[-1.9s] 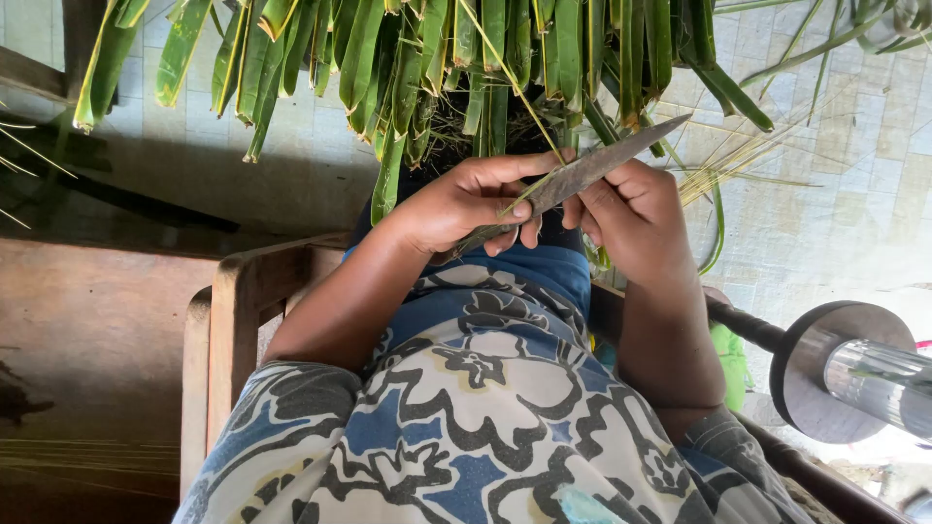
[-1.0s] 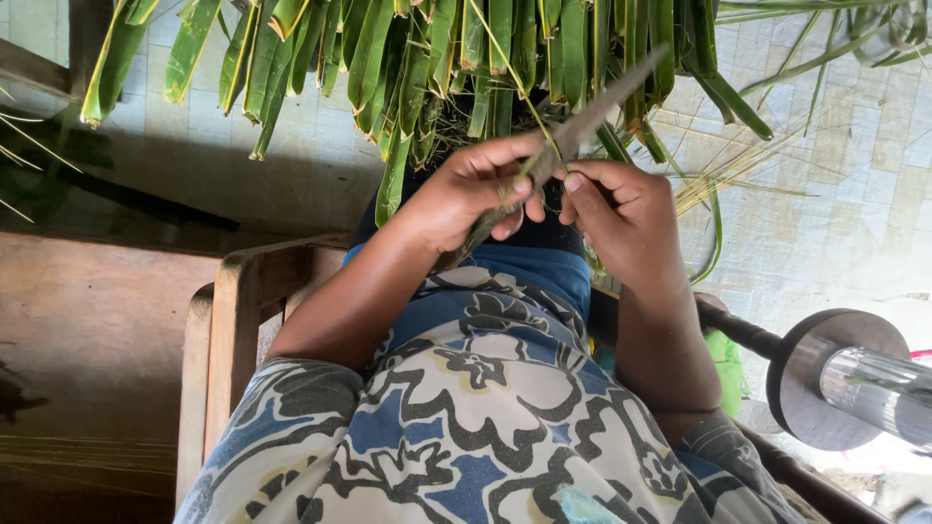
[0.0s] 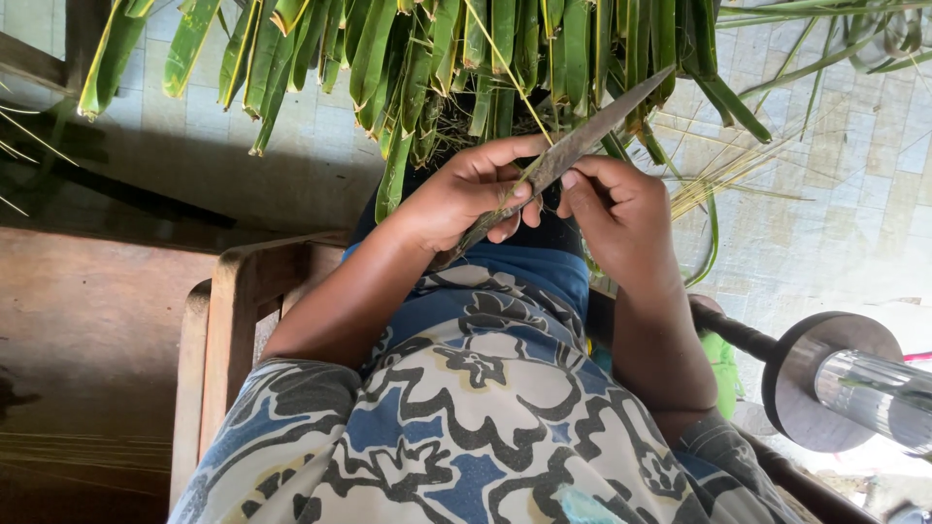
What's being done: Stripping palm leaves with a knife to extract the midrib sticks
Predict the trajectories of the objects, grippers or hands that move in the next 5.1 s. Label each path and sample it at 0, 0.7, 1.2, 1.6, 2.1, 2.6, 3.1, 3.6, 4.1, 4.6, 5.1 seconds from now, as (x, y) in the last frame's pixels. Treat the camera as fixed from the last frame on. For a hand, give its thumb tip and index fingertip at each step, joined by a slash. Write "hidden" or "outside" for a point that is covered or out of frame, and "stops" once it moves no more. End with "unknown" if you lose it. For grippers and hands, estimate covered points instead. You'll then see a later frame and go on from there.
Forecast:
long metal knife: (556, 160) (522, 128) (540, 152) (454, 103) (522, 128) (451, 94) (480, 106) (484, 112) (481, 112) (572, 168) (567, 165)
thin palm leaf midrib: (517, 87) (511, 88) (505, 83) (486, 84) (503, 81) (478, 75) (473, 73) (502, 81) (496, 85) (519, 82) (530, 80)
left hand: (528, 188)/(555, 138) (502, 152)/(520, 100) (516, 187)/(544, 131) (456, 116)/(444, 47) (501, 161)/(520, 101) (451, 111)/(447, 49) (471, 134)/(479, 71) (477, 145)/(485, 87) (476, 124)/(491, 72) (548, 198)/(571, 133) (543, 191)/(568, 132)
right hand: (568, 172)/(555, 181) (570, 177)/(557, 170) (564, 179)/(552, 169) (564, 184)/(548, 176) (569, 176)/(558, 165) (568, 178)/(568, 160) (567, 184)/(558, 170) (572, 177)/(568, 166) (593, 177)/(578, 168) (576, 163)/(566, 173) (574, 165)/(563, 174)

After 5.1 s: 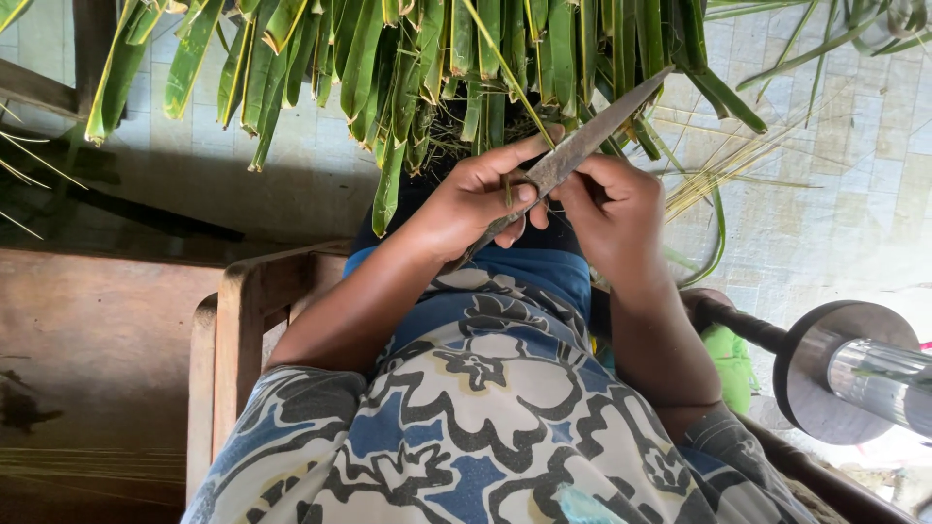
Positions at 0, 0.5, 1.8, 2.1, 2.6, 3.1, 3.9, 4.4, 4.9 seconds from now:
long metal knife: (556, 166) (555, 161) (505, 117) (523, 138) (512, 128) (535, 156) (521, 137) (466, 105) (544, 178)
thin palm leaf midrib: (514, 84) (516, 79) (498, 78) (496, 68) (491, 64) (501, 71) (503, 81) (482, 84) (509, 90)
left hand: (534, 193)/(555, 133) (529, 186)/(549, 127) (486, 146)/(496, 84) (500, 168)/(513, 102) (493, 160)/(504, 98) (507, 187)/(528, 127) (500, 168)/(518, 111) (460, 137)/(466, 71) (515, 207)/(546, 147)
right hand: (563, 166)/(552, 175) (566, 171)/(552, 190) (553, 193)/(538, 148) (556, 190)/(542, 146) (554, 190)/(541, 144) (555, 186)/(547, 156) (550, 186)/(535, 164) (538, 192)/(528, 165) (548, 172)/(534, 203)

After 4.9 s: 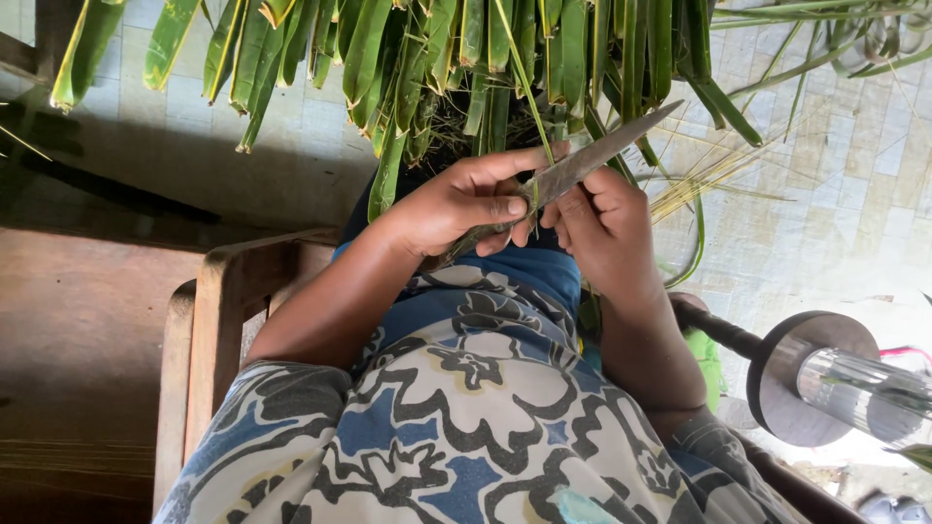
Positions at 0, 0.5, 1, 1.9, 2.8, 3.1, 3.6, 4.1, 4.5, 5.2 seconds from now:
long metal knife: (555, 180) (554, 179) (530, 136) (522, 134) (545, 159) (502, 118) (511, 134) (538, 154) (473, 98) (546, 161)
thin palm leaf midrib: (526, 87) (528, 87) (517, 84) (504, 71) (512, 74) (505, 80) (490, 84) (487, 80) (467, 89) (514, 82)
left hand: (523, 208)/(559, 149) (523, 202)/(556, 150) (503, 170)/(529, 115) (493, 166)/(518, 111) (515, 189)/(543, 126) (487, 154)/(505, 92) (493, 161)/(519, 105) (513, 181)/(541, 124) (457, 126)/(472, 84) (518, 186)/(546, 138)
right hand: (560, 175)/(543, 204) (560, 175)/(537, 210) (551, 197)/(529, 187) (556, 196)/(531, 158) (555, 185)/(546, 154) (550, 196)/(531, 176) (555, 193)/(539, 174) (557, 197)/(541, 172) (552, 211)/(537, 185) (553, 193)/(557, 170)

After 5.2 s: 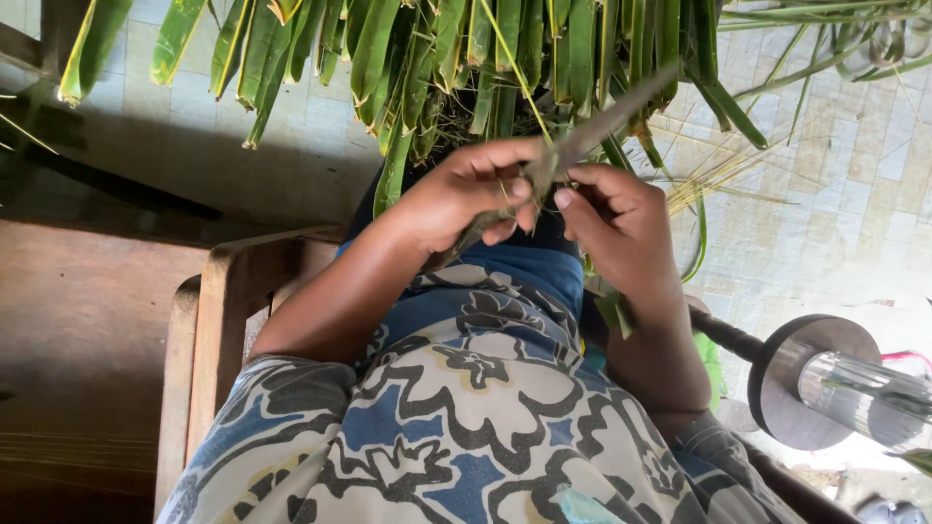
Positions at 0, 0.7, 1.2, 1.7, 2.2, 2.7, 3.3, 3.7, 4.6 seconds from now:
long metal knife: (553, 163) (566, 185) (561, 179) (522, 117) (541, 140) (556, 183) (565, 193) (536, 134) (507, 120)
left hand: (525, 188)/(554, 141) (535, 205)/(570, 148) (533, 207)/(566, 150) (501, 149)/(521, 95) (514, 167)/(540, 119) (531, 208)/(564, 160) (528, 211)/(566, 166) (512, 164)/(538, 113) (482, 153)/(509, 98)
right hand: (560, 195)/(565, 173) (571, 194)/(556, 205) (567, 196)/(553, 188) (556, 199)/(547, 169) (562, 198)/(554, 171) (561, 190)/(541, 195) (573, 202)/(559, 216) (555, 195)/(545, 220) (549, 217)/(543, 245)

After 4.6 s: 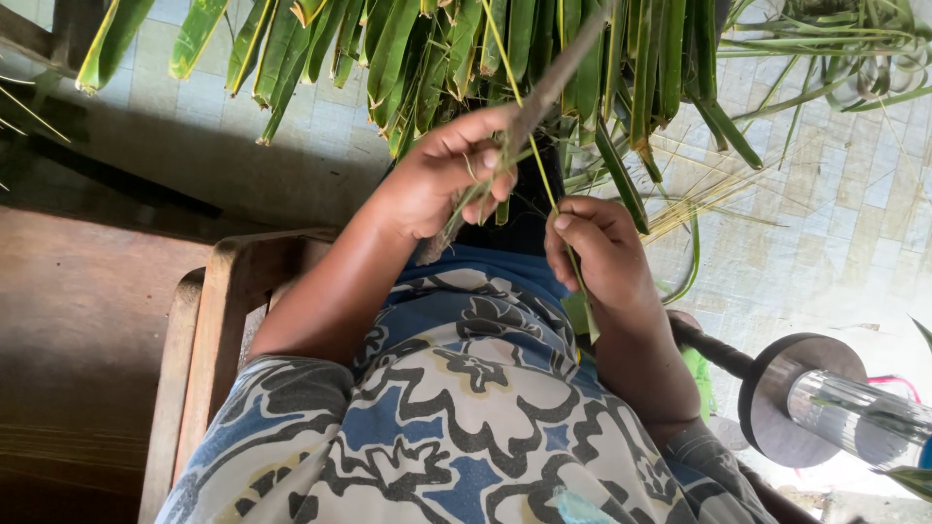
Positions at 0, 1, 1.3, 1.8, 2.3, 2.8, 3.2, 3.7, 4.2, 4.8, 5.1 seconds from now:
long metal knife: (518, 128) (516, 130) (469, 110) (493, 125) (471, 114) (560, 189) (554, 163) (561, 179) (554, 174) (536, 161) (523, 145)
thin palm leaf midrib: (518, 99) (513, 97) (506, 103) (506, 119) (490, 103) (515, 99) (525, 96) (526, 93) (522, 88) (502, 92) (498, 97)
left hand: (493, 159)/(521, 108) (496, 155)/(522, 108) (471, 116)/(477, 61) (487, 139)/(505, 97) (472, 119)/(483, 81) (538, 209)/(568, 157) (527, 181)/(551, 143) (539, 198)/(563, 153) (533, 197)/(557, 148) (517, 185)/(539, 141) (513, 166)/(530, 130)
right hand: (556, 223)/(548, 251) (553, 204)/(546, 189) (551, 208)/(545, 191) (559, 208)/(545, 193) (538, 189)/(531, 191) (574, 186)/(552, 189) (572, 188)/(556, 180) (572, 190)/(566, 179) (569, 195)/(566, 181) (563, 190)/(542, 184) (535, 211)/(560, 172)

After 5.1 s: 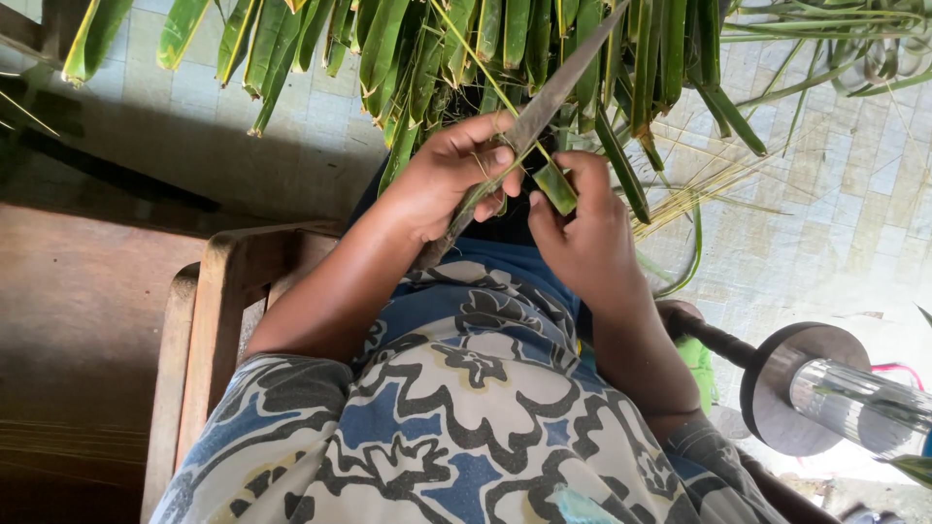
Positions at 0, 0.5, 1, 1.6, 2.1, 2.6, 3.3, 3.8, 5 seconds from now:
long metal knife: (521, 134) (543, 164) (553, 176) (538, 172) (520, 136) (501, 127) (516, 121) (551, 179) (530, 142)
thin palm leaf midrib: (495, 84) (515, 82) (522, 82) (516, 85) (508, 88) (501, 88) (505, 81) (510, 72) (514, 79)
left hand: (511, 156)/(528, 118) (523, 185)/(549, 137) (532, 196)/(560, 154) (519, 192)/(546, 148) (500, 162)/(520, 121) (487, 144)/(507, 105) (498, 151)/(516, 103) (521, 202)/(553, 144) (511, 164)/(534, 117)
right hand: (534, 203)/(559, 162) (563, 178)/(552, 216) (554, 180)/(561, 234) (564, 185)/(554, 232) (546, 198)/(541, 210) (552, 200)/(541, 219) (573, 198)/(574, 234) (582, 195)/(580, 232) (566, 194)/(569, 209)

